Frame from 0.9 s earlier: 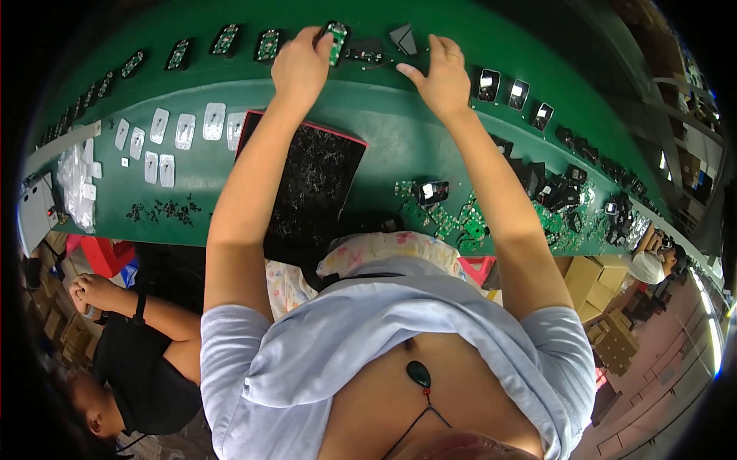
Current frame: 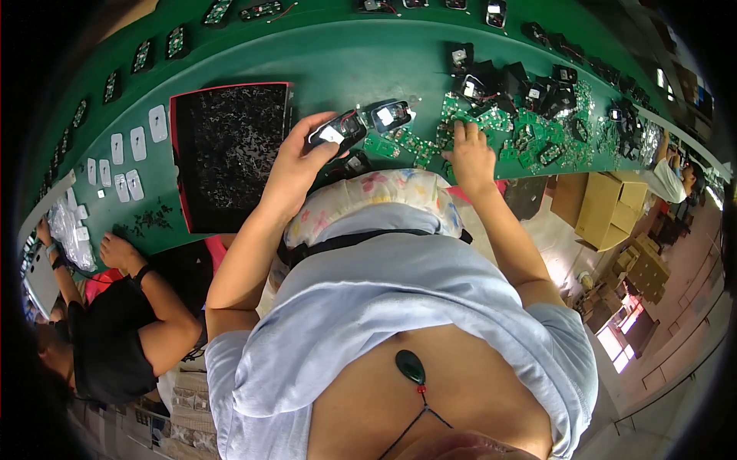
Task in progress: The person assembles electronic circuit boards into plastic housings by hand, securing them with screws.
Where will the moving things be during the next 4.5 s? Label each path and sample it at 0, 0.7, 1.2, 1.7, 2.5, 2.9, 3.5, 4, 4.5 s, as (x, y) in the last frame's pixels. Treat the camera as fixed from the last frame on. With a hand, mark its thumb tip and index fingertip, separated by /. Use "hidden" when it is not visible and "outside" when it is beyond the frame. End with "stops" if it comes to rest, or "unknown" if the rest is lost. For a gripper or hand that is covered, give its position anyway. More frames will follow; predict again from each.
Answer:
black plastic housing with wires: (339, 132) (370, 145) (394, 160) (379, 140) (369, 149) (364, 152) (359, 149) (363, 154) (369, 177)
green circuit board: hidden (427, 117) (413, 132) (433, 97) (402, 136) (391, 134) (380, 134) (391, 134) (399, 153)
left hand: (336, 141)/(339, 117) (367, 135)/(369, 126) (397, 153)/(396, 136) (374, 141)/(364, 129) (373, 140)/(368, 124) (387, 141)/(367, 124) (380, 142)/(364, 130) (383, 155)/(396, 147) (394, 173)/(391, 163)
right hand: (449, 145)/(456, 127) (446, 129)/(447, 110) (431, 135)/(428, 125) (435, 105)/(430, 91) (425, 138)/(430, 98) (411, 145)/(424, 108) (406, 143)/(411, 120) (414, 151)/(418, 145) (406, 170)/(413, 155)

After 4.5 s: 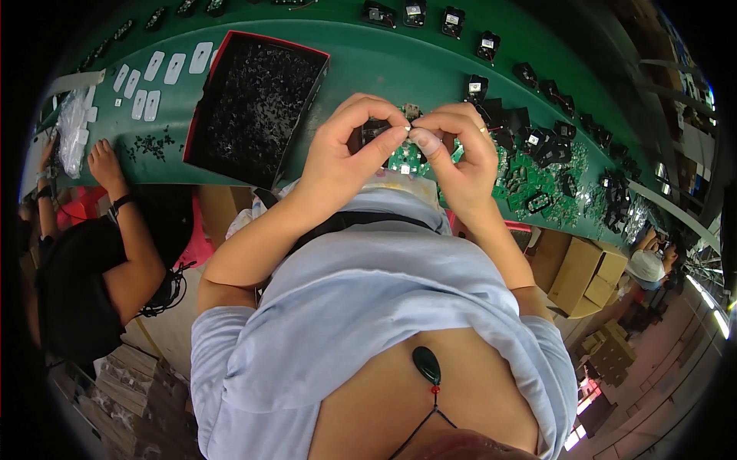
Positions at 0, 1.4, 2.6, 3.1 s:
black plastic housing with wires: (378, 131) (372, 132) (381, 102) (386, 86)
green circuit board: (410, 117) (397, 112) (380, 125) (385, 87)
left hand: (401, 134)/(401, 124) (391, 123)/(392, 94) (386, 106)/(381, 97) (384, 95)/(373, 82)
right hand: (412, 136)/(422, 122) (401, 135)/(410, 126) (398, 142)/(390, 122) (392, 95)/(396, 85)

